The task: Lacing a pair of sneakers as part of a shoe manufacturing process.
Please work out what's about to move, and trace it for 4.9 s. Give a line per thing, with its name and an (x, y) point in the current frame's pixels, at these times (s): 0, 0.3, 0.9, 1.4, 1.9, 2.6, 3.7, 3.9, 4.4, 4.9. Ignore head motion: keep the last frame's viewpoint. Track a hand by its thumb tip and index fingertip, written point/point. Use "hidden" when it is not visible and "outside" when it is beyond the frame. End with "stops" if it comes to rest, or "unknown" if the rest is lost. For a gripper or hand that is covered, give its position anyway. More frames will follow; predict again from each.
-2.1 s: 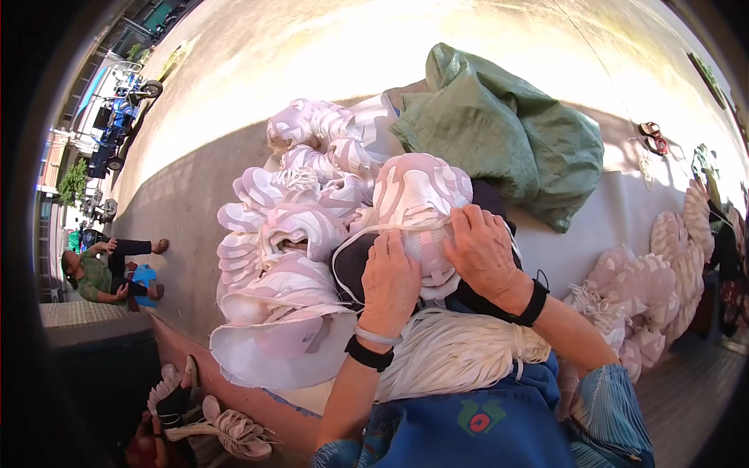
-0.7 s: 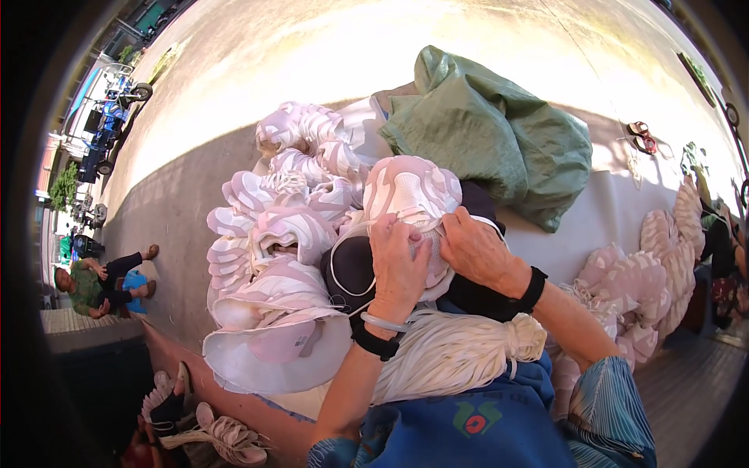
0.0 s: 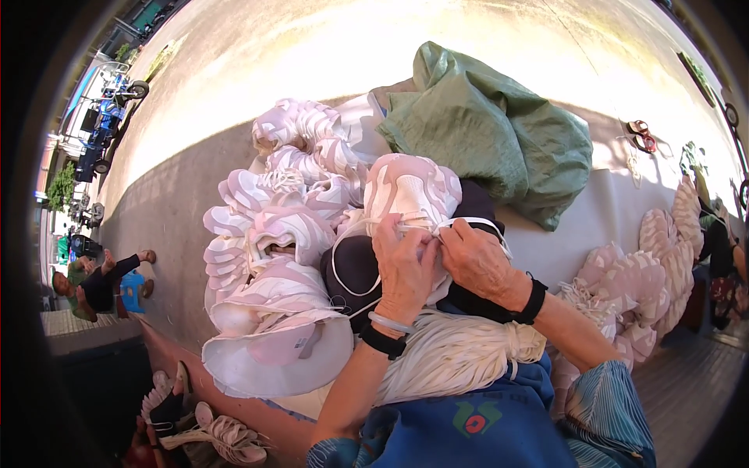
white flat shoelace: (421, 226) (421, 227) (423, 226) (414, 224) (410, 228) (402, 226) (408, 236) (406, 236) (413, 226) (412, 224)
left hand: (433, 248)/(427, 239) (421, 247)/(414, 241) (432, 244)/(425, 238) (412, 262)/(402, 241) (397, 264)/(388, 236) (396, 260)/(386, 240) (452, 315)/(453, 309) (428, 287)/(428, 275) (415, 256)/(409, 256) (405, 261)/(401, 257)
right hand: (448, 256)/(449, 247) (449, 247)/(454, 228) (448, 255)/(447, 239) (433, 253)/(431, 246) (407, 285)/(409, 279) (406, 250)/(411, 246) (449, 261)/(447, 258) (443, 258)/(443, 254) (448, 251)/(452, 251) (437, 252)/(443, 250)

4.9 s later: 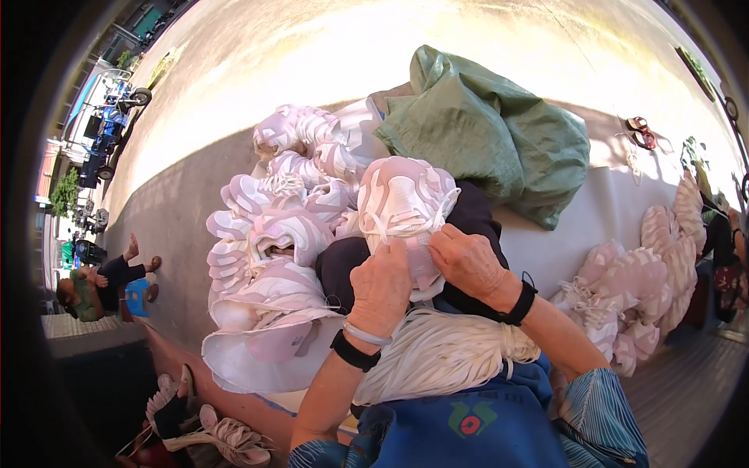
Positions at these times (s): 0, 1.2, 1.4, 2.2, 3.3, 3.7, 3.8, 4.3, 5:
left hand: (400, 260)/(396, 256) (397, 250)/(391, 250) (399, 250)/(391, 251) (398, 251)/(393, 251) (400, 248)/(400, 240) (402, 246)/(400, 239) (402, 245)/(399, 239) (418, 256)/(423, 241) (529, 328)/(535, 317)
right hand: (432, 251)/(438, 249) (431, 254)/(434, 252) (431, 254)/(434, 252) (428, 253)/(433, 248) (426, 244)/(427, 238) (430, 250)/(429, 242) (431, 253)/(429, 246) (451, 255)/(452, 244) (443, 245)/(452, 242)

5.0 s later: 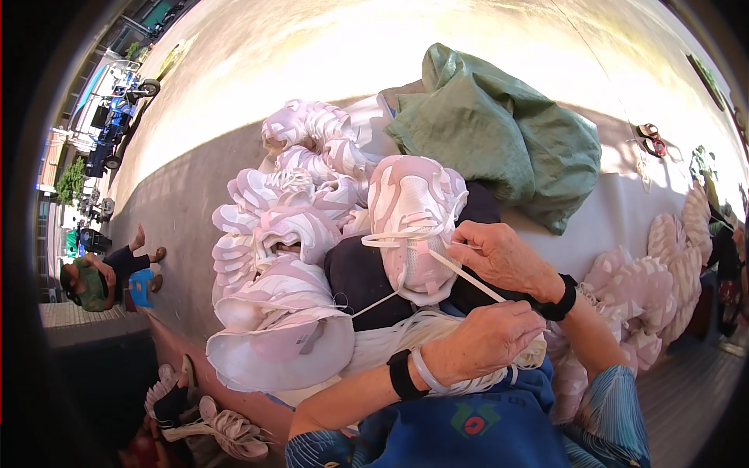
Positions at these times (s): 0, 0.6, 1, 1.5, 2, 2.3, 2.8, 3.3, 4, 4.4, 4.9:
left hand: (536, 337)/(542, 326) (475, 342)/(468, 337) (405, 258)/(401, 258) (414, 247)/(400, 244) (416, 243)/(401, 245) (416, 243)/(401, 242) (417, 246)/(406, 243) (416, 249)/(410, 242) stops
right hand: (453, 249)/(462, 246) (471, 281)/(481, 277) (452, 246)/(457, 248) (444, 248)/(442, 243) (444, 251)/(449, 249) (439, 249)/(440, 246) (441, 251)/(438, 244) (440, 246)/(437, 247) stops

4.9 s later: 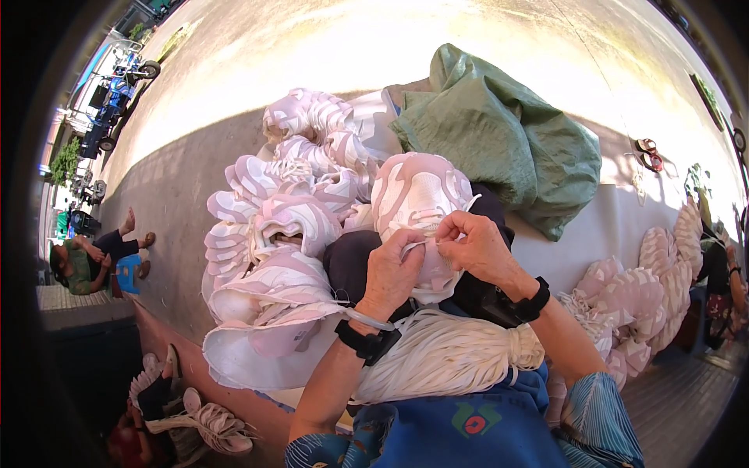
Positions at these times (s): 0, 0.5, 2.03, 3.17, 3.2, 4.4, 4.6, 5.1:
white flat shoelace: (426, 228) (428, 225) (428, 227) (429, 226) (429, 226) (434, 260) (453, 261) (444, 253)
left hand: (421, 246)/(419, 237) (422, 247)/(422, 240) (422, 247)/(422, 240) (425, 248)/(421, 241) (424, 248)/(421, 241) (155, 323)/(164, 344) (115, 368)/(125, 381) (143, 362)/(142, 352)
right hand: (445, 243)/(444, 242) (448, 247)/(444, 238) (450, 248)/(449, 251) (448, 251)/(447, 244) (449, 251)/(449, 244) (509, 277)/(518, 295) (591, 225)/(583, 253) (531, 223)/(530, 239)

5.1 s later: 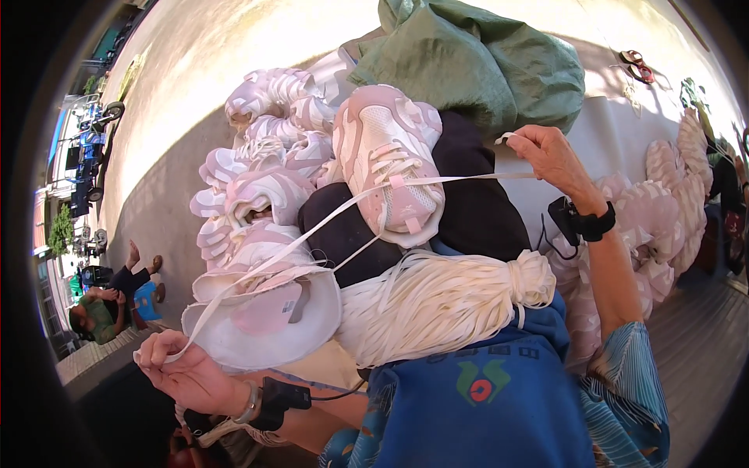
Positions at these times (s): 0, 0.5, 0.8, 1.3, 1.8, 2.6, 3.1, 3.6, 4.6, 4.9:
white flat shoelace: (396, 181) (394, 175) (392, 175) (392, 174) (391, 175) (392, 167) (399, 177) (395, 168) stops
left hand: (145, 370)/(140, 360) (355, 188)/(351, 185) (368, 191)/(358, 187) (377, 183)/(371, 183) (368, 182)/(363, 181) (376, 183)/(368, 183) (394, 196)/(388, 187) (396, 189)/(387, 181) (404, 183)/(392, 171) (406, 186)/(398, 178)
right hand: (509, 137)/(513, 156) (424, 188)/(428, 176) (424, 193)/(430, 177) (423, 195)/(443, 189) (422, 193)/(438, 185) (419, 173)/(425, 165) (427, 180)/(430, 175) (417, 170)/(420, 162) (420, 165)/(421, 156) (424, 161)/(423, 154)

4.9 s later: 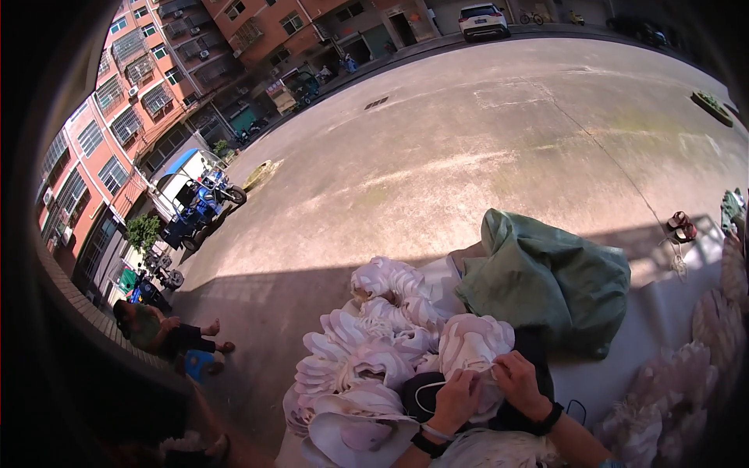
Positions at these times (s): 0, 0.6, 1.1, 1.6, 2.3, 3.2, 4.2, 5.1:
white flat shoelace: (477, 370) (482, 374) (484, 373) (482, 378) (477, 368) (474, 374) (469, 374) (464, 381)
left hand: (481, 383)/(477, 376) (485, 382)/(481, 376) (463, 368)/(466, 377) (463, 370)/(466, 378) (472, 373)/(467, 370) (456, 389)/(452, 380) (459, 388)/(460, 384) (431, 417)/(432, 414)
right hand: (496, 368)/(496, 363) (502, 376)/(499, 372) (542, 354)/(540, 354) (534, 356)/(538, 352) (493, 373)/(492, 367) (495, 381)/(492, 376) (481, 379)/(477, 374) (486, 376)/(483, 370)

